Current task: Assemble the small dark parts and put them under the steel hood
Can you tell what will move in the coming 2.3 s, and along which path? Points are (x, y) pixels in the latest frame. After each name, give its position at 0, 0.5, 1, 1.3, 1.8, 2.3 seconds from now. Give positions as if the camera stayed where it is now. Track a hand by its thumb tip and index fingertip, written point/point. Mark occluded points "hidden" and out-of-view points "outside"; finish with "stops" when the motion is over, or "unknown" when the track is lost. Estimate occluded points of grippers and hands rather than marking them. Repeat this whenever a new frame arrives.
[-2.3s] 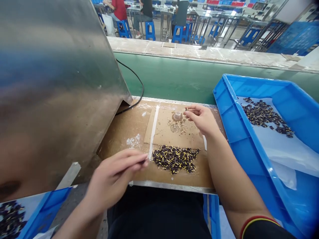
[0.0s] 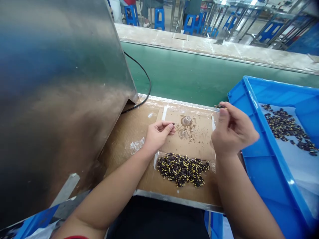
small dark plastic cover: (173, 124) (175, 125) (176, 126) (177, 128) (179, 128) (181, 130)
small dark part with yellow pins: (219, 106) (191, 132) (181, 132) stops
left hand: (175, 124)/(174, 124) (175, 125)/(174, 125) (175, 127)/(176, 127) (177, 129)/(177, 128) (179, 131)/(179, 129) (181, 135)/(182, 130)
right hand: (214, 112)/(213, 105) (194, 129)/(192, 126) (182, 138)/(183, 130) (183, 138)/(183, 130) (185, 136)/(183, 131) (187, 136)/(184, 131)

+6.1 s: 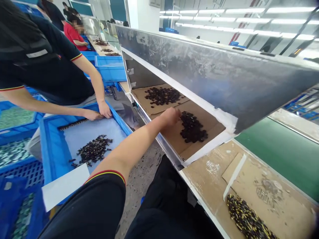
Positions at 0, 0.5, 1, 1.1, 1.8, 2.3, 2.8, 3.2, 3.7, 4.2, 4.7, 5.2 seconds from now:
small dark plastic cover: hidden hidden hidden (299, 200) (257, 177) (257, 177) (256, 171) (262, 177) (273, 183) (279, 189) (281, 190) (283, 192)
small dark part with yellow pins: hidden (318, 213) (291, 187) (294, 188) (286, 185) (284, 185) (308, 188) (306, 204) (292, 199) (290, 198) stops

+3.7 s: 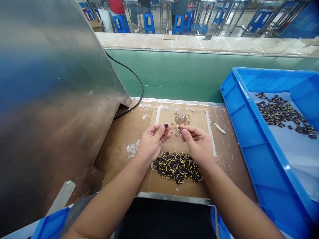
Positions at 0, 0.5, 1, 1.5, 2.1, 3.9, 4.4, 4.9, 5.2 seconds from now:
small dark plastic cover: (166, 125) (170, 128) (170, 129) (171, 129) (172, 131) hidden hidden hidden hidden
small dark part with yellow pins: (179, 128) (174, 131) (173, 132) (173, 132) (175, 132) hidden hidden hidden hidden
left hand: (166, 126)/(166, 126) (170, 129)/(170, 128) (170, 130)/(170, 129) (171, 131)/(170, 129) (174, 133)/(174, 130) unknown
right hand: (182, 131)/(180, 127) (179, 137)/(176, 131) (177, 137)/(174, 131) (178, 136)/(174, 131) (179, 137)/(174, 133) (250, 209)/(253, 215) unknown

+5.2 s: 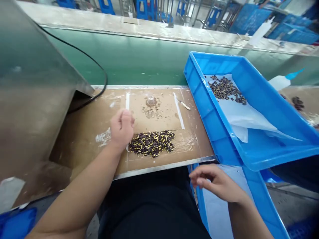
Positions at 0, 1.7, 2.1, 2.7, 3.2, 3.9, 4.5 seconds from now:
small dark part with yellow pins: hidden (165, 94) (156, 89) (161, 86) (154, 91) (150, 95) (150, 95)
right hand: (196, 179)/(191, 177) (165, 97)/(166, 95) (156, 90)/(156, 89) (162, 86)/(162, 85) (155, 91)/(155, 90) (152, 94)/(150, 93) (152, 95)/(150, 93)

